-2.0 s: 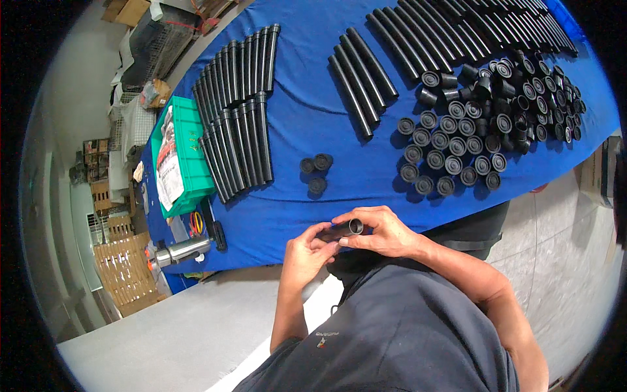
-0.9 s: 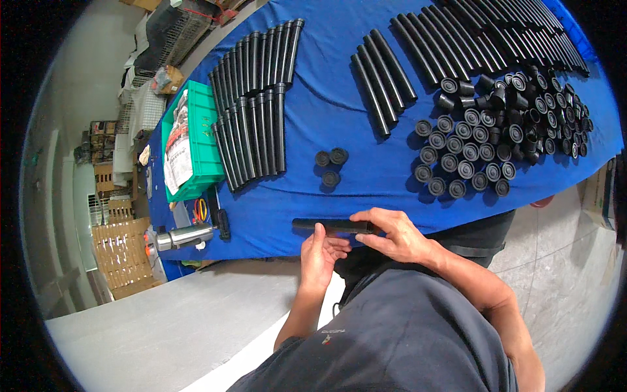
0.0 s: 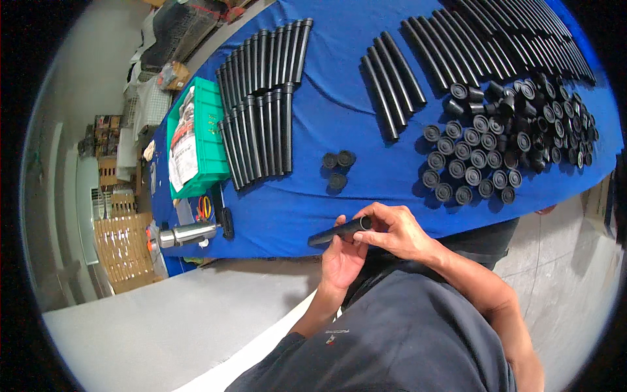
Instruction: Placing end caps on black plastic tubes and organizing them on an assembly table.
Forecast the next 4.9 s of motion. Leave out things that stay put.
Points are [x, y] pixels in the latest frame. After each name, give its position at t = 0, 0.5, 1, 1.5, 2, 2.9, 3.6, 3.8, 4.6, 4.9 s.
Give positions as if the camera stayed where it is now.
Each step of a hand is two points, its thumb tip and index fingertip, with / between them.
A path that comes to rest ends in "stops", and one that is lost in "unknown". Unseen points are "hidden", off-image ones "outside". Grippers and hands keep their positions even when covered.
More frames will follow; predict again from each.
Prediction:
black plastic tube: [340, 231] [303, 234] [305, 234] [310, 230] [342, 230] [340, 238] [304, 222] [313, 217] [332, 206] [333, 207]
black round end cap: [337, 181] [336, 184] [377, 169] [386, 165] [386, 165] [386, 165] [386, 160] [387, 168] [390, 201] [391, 200]
left hand: [331, 236]/[340, 219] [303, 238]/[306, 225] [307, 239]/[308, 226] [308, 234]/[313, 220] [331, 235]/[346, 219] [334, 245]/[336, 229] [323, 217]/[321, 204] [334, 213]/[333, 201] [355, 207]/[351, 194] [357, 207]/[352, 195]
right hand: [356, 237]/[357, 216] [336, 198]/[348, 183] [373, 178]/[386, 170] [387, 193]/[397, 166] [361, 244]/[355, 218] [356, 236]/[366, 224] [386, 176]/[383, 159] [394, 177]/[389, 164] [385, 211]/[384, 194] [385, 211]/[385, 195]

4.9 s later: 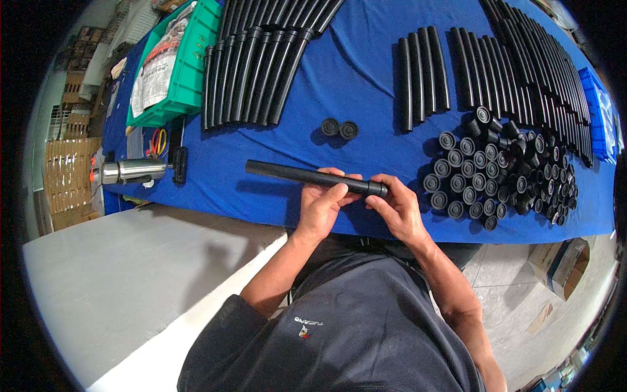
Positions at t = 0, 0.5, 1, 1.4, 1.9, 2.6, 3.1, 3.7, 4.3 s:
black round end cap: [379, 189] [378, 189] [386, 192] [383, 193] [383, 197] [376, 203] [370, 203] [367, 203] [375, 204]
left hand: [343, 185]/[339, 171] [340, 184]/[340, 168] [314, 173]/[316, 163] [316, 173]/[317, 164] [314, 180]/[316, 168] [310, 188]/[309, 171] [305, 187]/[305, 171] [309, 184]/[309, 169] [311, 184]/[314, 169]
right hand: [369, 198]/[372, 181] [367, 197]/[372, 180] [368, 200]/[376, 181] [368, 197]/[376, 180] [364, 203]/[368, 188] [356, 208]/[366, 189] [352, 207]/[361, 193] [352, 208]/[360, 191] [357, 211]/[364, 192]

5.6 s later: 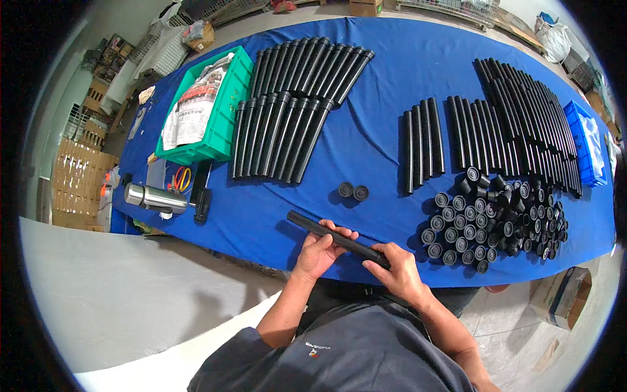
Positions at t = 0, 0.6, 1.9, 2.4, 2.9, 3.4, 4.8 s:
black plastic tube: [338, 238] [339, 240] [339, 237] [337, 239] [339, 237] [337, 237] [351, 243]
left hand: [328, 236]/[332, 224] [328, 238]/[333, 226] [324, 234]/[329, 223] [321, 236]/[326, 224] [326, 233]/[331, 222] [323, 233]/[326, 223] [352, 173]/[354, 160]
right hand: [368, 262]/[375, 244] [366, 265]/[373, 247] [365, 261]/[371, 243] [363, 262]/[364, 244] [368, 259]/[372, 243] [364, 259]/[369, 242] [382, 260]/[384, 246]

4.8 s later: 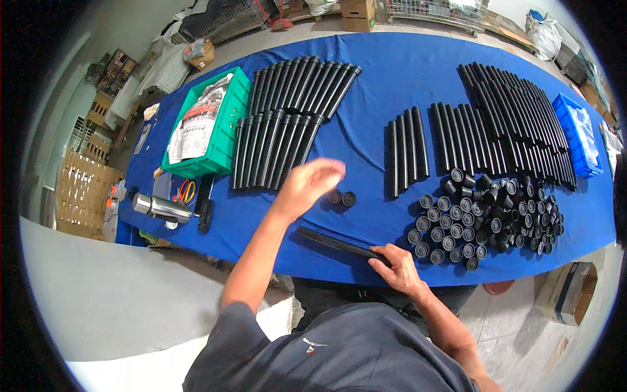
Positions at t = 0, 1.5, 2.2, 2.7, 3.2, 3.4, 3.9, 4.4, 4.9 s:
black plastic tube: [343, 246] [345, 250] [345, 245] [343, 245] [344, 247] [344, 253] [311, 154] [316, 146] [314, 149]
black round end cap: [383, 260] [380, 261] [383, 259] [383, 260] [382, 259] [389, 259] [328, 125] [332, 117] [330, 116]
left hand: [338, 179]/[341, 168] [349, 97]/[354, 83] outside outside [347, 254]/[353, 238] [339, 262]/[349, 247] [314, 164]/[305, 152] [322, 150]/[312, 138] [323, 148]/[311, 136]

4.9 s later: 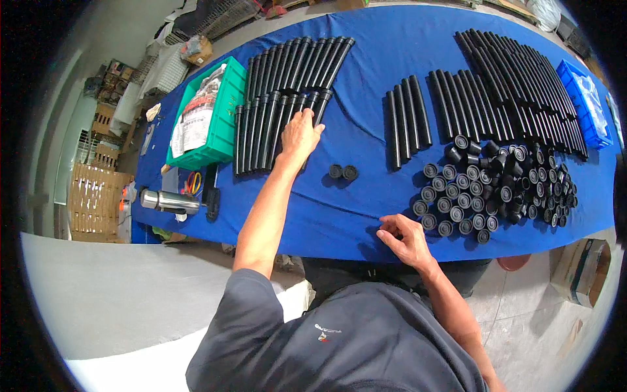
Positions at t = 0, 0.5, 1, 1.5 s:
black plastic tube: [395, 129] [395, 129] [384, 131] [347, 138]
left hand: [322, 127]/[309, 115] [374, 145]/[384, 129] [389, 135]/[381, 115] [353, 138]/[350, 129]

